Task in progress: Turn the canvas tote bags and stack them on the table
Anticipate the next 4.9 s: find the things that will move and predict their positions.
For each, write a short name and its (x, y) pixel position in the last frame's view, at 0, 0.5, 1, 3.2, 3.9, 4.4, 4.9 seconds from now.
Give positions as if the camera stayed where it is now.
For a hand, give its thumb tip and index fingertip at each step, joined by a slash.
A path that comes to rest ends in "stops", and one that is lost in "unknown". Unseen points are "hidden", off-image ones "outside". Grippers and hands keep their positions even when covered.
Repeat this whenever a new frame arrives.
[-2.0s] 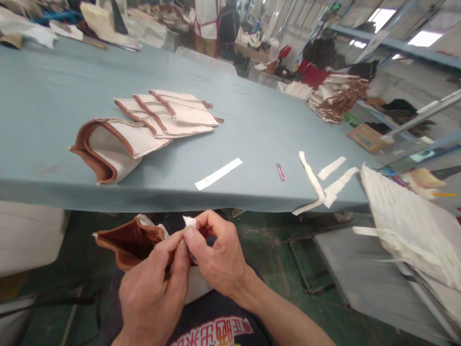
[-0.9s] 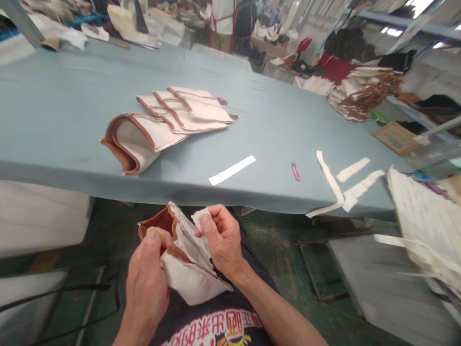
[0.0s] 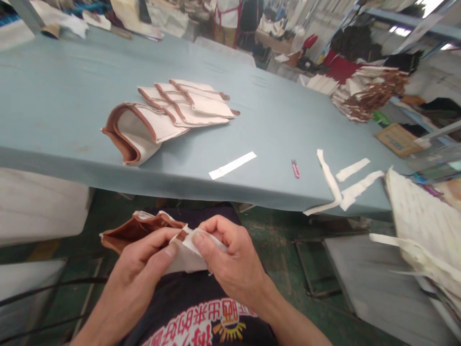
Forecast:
cream canvas tote bag with brown lining: (158, 240) (165, 237) (168, 233) (170, 239) (170, 240) (174, 238) (187, 249)
white fabric strip: (205, 239) (206, 231) (203, 229) (201, 241) (198, 248) (211, 275) (214, 275)
right hand: (189, 238)/(195, 249) (188, 224)/(191, 235) (189, 220)/(191, 230) (185, 232)/(186, 242) (184, 241)/(192, 246) (173, 261)/(199, 253) (193, 229)/(209, 243)

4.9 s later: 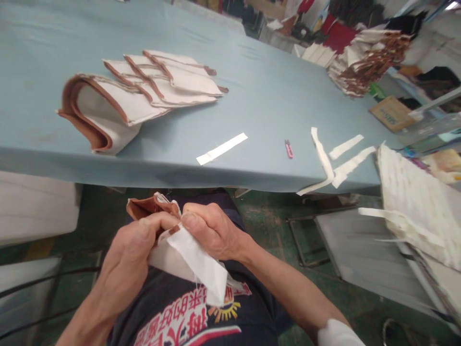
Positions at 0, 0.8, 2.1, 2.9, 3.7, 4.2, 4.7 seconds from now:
cream canvas tote bag with brown lining: (167, 240) (165, 244) (179, 241) (182, 241) stops
white fabric strip: (200, 263) (193, 263) (200, 289) (198, 274) (195, 291) (205, 294) (204, 298)
right hand: (174, 219)/(195, 231) (172, 219)/(192, 229) (166, 272)/(203, 232) (185, 234)/(201, 229) (176, 248)/(197, 246) (193, 245)/(194, 250) (188, 248)/(196, 251)

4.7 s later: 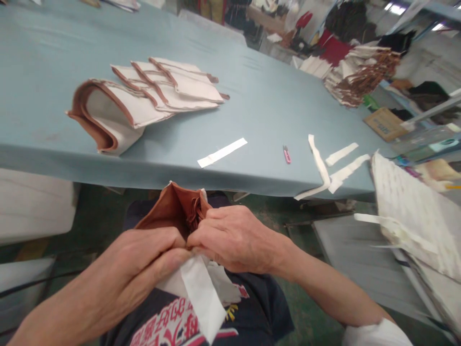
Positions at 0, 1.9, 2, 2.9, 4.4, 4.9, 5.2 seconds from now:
cream canvas tote bag with brown lining: (184, 242) (180, 247) (179, 247) (176, 250) (179, 242) (186, 250) (189, 250)
white fabric strip: (202, 294) (208, 287) (207, 288) (202, 295) (191, 287) (182, 293) (177, 297)
left hand: (183, 244)/(164, 275) (187, 250)/(172, 265) (181, 248)/(161, 271) (175, 248)/(162, 283) (170, 248)/(158, 275) unknown
right hand: (189, 245)/(195, 250) (172, 240)/(202, 246) (167, 249)/(199, 248) (183, 250)/(194, 259) (171, 246)/(180, 243) (187, 248)/(202, 233) (187, 252)/(202, 236)

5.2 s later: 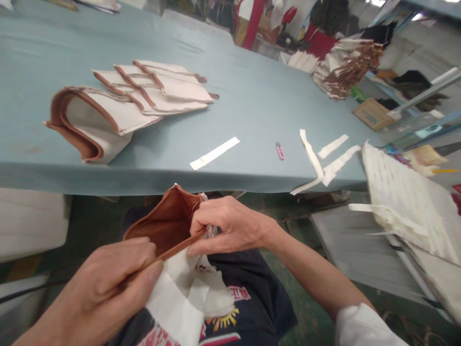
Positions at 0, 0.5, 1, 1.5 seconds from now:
cream canvas tote bag with brown lining: (184, 258) (182, 254) (203, 261) (186, 263)
white fabric strip: (174, 308) (158, 283) (172, 274) (154, 275)
left hand: (151, 261)/(132, 299) (137, 225)/(140, 235) (186, 220)/(183, 236) (169, 221)/(171, 243)
right hand: (182, 260)/(197, 241) (186, 246)/(209, 229) (172, 256)/(197, 211) (172, 240)/(186, 224)

